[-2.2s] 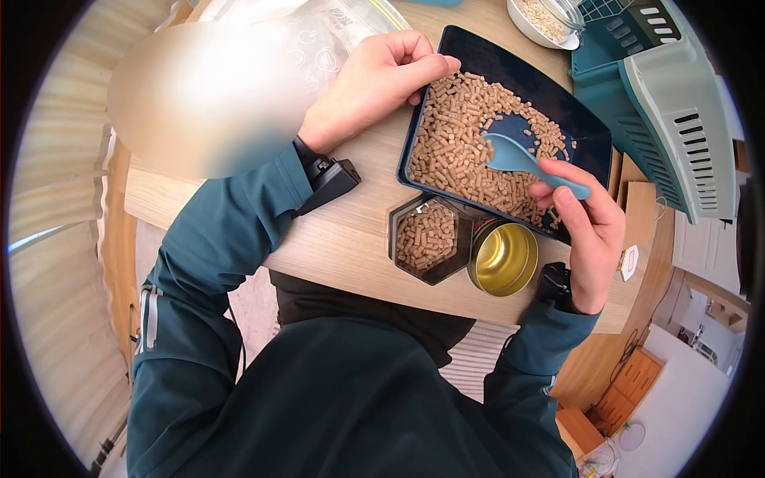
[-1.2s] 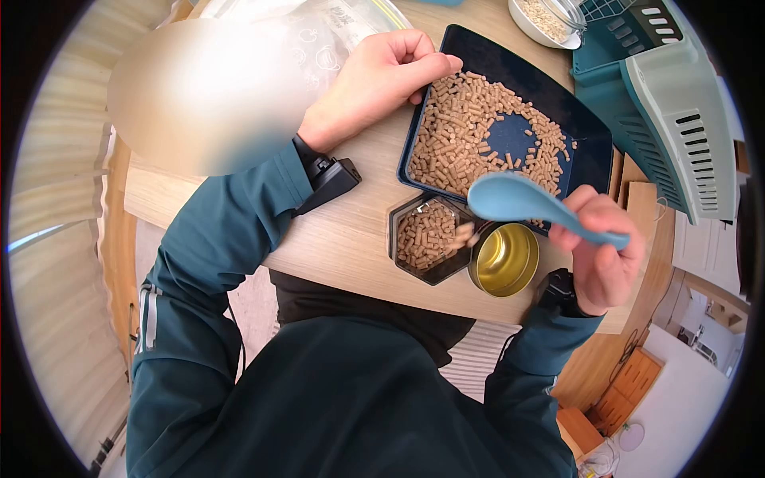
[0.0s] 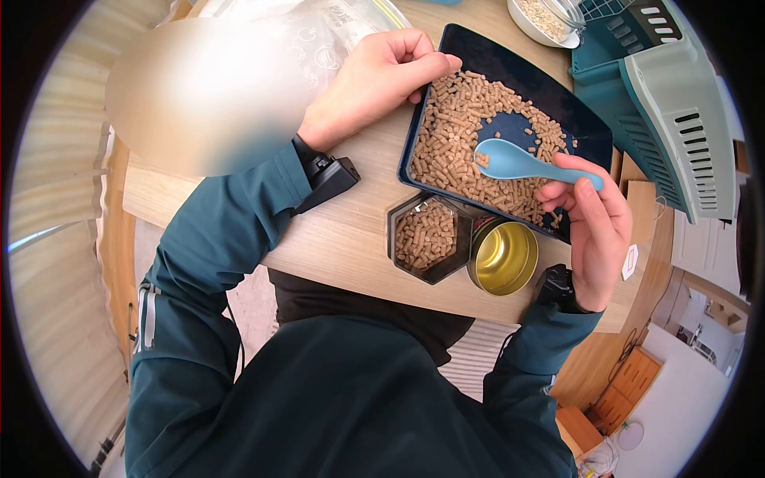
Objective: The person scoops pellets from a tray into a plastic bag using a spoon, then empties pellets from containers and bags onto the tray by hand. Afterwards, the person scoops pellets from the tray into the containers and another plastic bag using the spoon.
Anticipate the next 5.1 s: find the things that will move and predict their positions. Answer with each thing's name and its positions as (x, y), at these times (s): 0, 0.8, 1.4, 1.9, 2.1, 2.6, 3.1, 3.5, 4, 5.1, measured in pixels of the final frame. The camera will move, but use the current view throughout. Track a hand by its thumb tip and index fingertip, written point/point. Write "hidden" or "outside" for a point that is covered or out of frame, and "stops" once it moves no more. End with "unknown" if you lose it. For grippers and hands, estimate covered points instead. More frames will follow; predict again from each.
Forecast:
light blue plastic spoon: (531, 166) (539, 134) (528, 160) (544, 161) (544, 202) (541, 159) (534, 168) (545, 168) (552, 139) (538, 162)
right hand: (584, 181)/(561, 156) (556, 173)/(555, 143) (565, 184)/(551, 157) (603, 189)/(578, 159) (612, 251)/(584, 206) (566, 186)/(561, 163) (570, 188)/(557, 163) (599, 186)/(577, 162) (565, 177)/(567, 147) (592, 184)/(569, 158)

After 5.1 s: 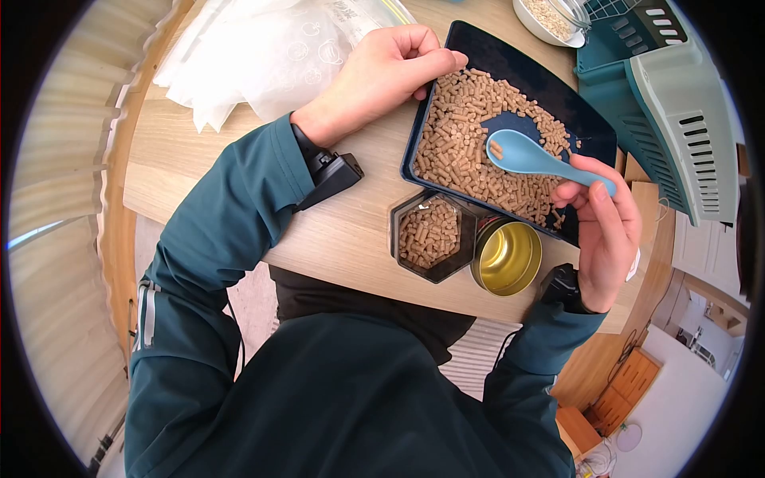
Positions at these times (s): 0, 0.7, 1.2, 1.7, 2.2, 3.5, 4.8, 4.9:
light blue plastic spoon: (543, 161) (528, 150) (539, 166) (548, 207) (534, 165) (531, 164) (525, 147) (527, 156)
right hand: (597, 184)/(574, 158) (556, 191)/(550, 160) (592, 183)/(570, 157) (621, 250)/(593, 203) (564, 195)/(557, 168) (572, 189)/(558, 161) (545, 197)/(540, 162) (550, 200)/(544, 167)

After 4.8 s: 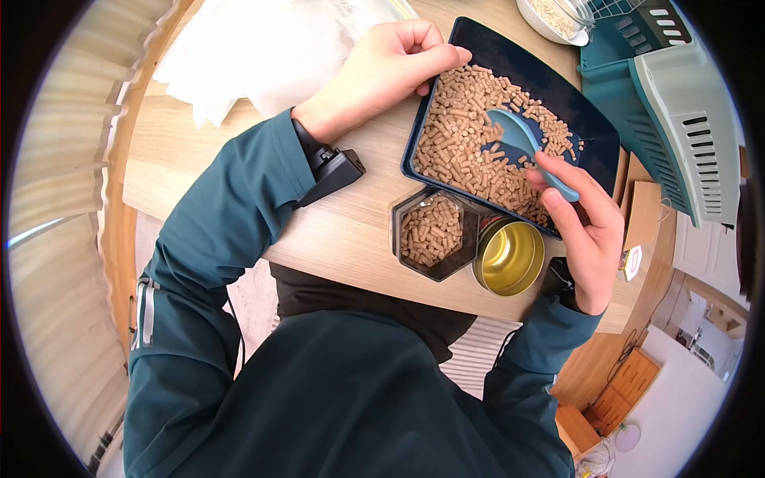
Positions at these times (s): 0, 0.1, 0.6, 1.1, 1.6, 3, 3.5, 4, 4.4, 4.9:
light blue plastic spoon: (527, 145) (530, 153) (548, 161) (559, 172) (541, 168) (536, 148) (540, 161) (554, 169) (548, 141) (534, 161)
right hand: (547, 194)/(543, 159) (552, 198)/(546, 164) (604, 181)/(582, 154) (618, 237)/(600, 188) (572, 193)/(560, 170) (566, 188)/(559, 158) (593, 180)/(570, 156) (625, 207)/(594, 171) (575, 177)/(568, 149) (584, 186)/(564, 160)

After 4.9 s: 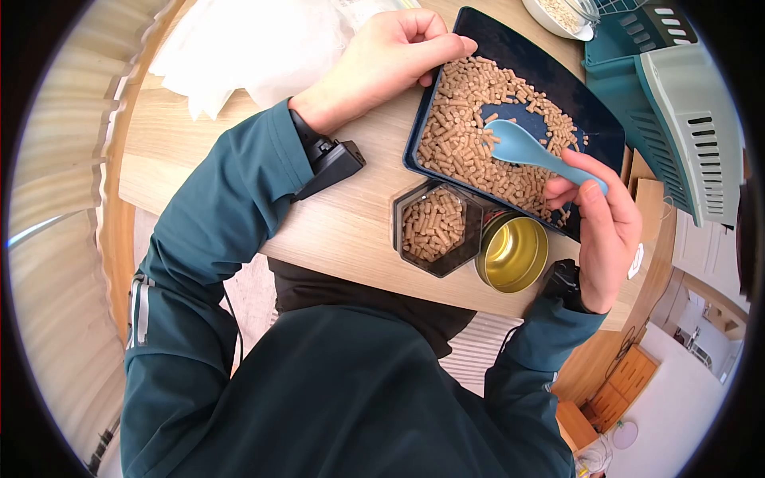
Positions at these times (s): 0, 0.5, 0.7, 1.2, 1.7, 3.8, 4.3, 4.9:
light blue plastic spoon: (538, 154) (555, 150) (555, 181) (538, 131) (532, 132) hidden (531, 140) (531, 141)
right hand: (589, 182)/(568, 154) (625, 191)/(597, 151) (629, 263)/(606, 199) (556, 182)/(555, 149) (552, 183)/(548, 156) unknown

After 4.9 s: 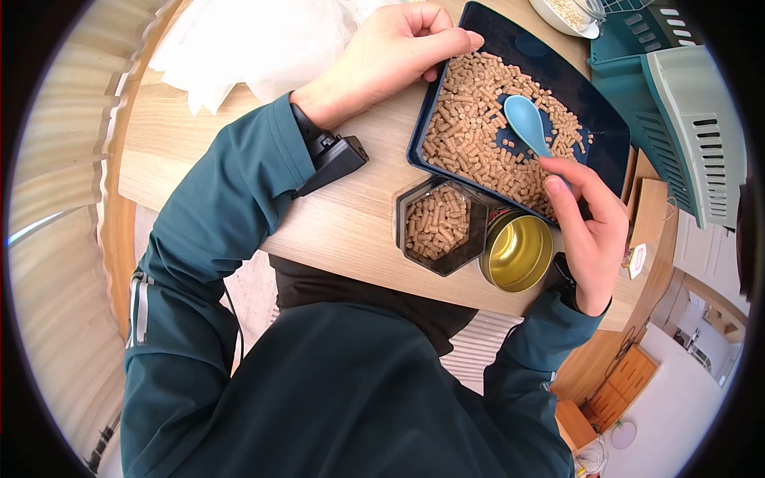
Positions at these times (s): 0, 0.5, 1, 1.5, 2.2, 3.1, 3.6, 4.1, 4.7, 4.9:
light blue plastic spoon: (535, 137) (547, 123) (541, 130) (570, 162) (540, 142) (536, 150) (532, 148) (545, 155) (517, 204) (516, 197)
right hand: (551, 183)/(551, 165) (582, 164)/(586, 141) (566, 184)/(572, 160) (601, 185)/(608, 150) (566, 204)/(565, 169) (572, 195)/(571, 159) (569, 180)/(562, 154) (593, 204)/(586, 176) (558, 257)/(554, 231) (560, 244)/(556, 210)

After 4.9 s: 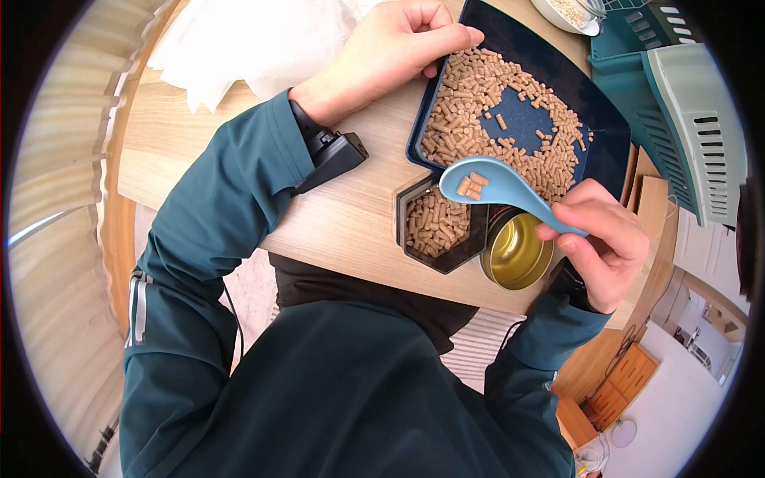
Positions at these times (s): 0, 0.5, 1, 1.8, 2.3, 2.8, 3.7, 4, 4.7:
light blue plastic spoon: (516, 194) (504, 196) (546, 114) (563, 143) (569, 173) (552, 172) (559, 160) (571, 163) (546, 163)
right hand: (560, 241)/(556, 206) (557, 244)/(553, 213) (574, 168)/(574, 140) (598, 186)/(607, 165) (591, 172)/(590, 156) (572, 186)/(564, 162) (607, 173)/(585, 153) (630, 185)/(602, 156) (571, 181)/(565, 155)

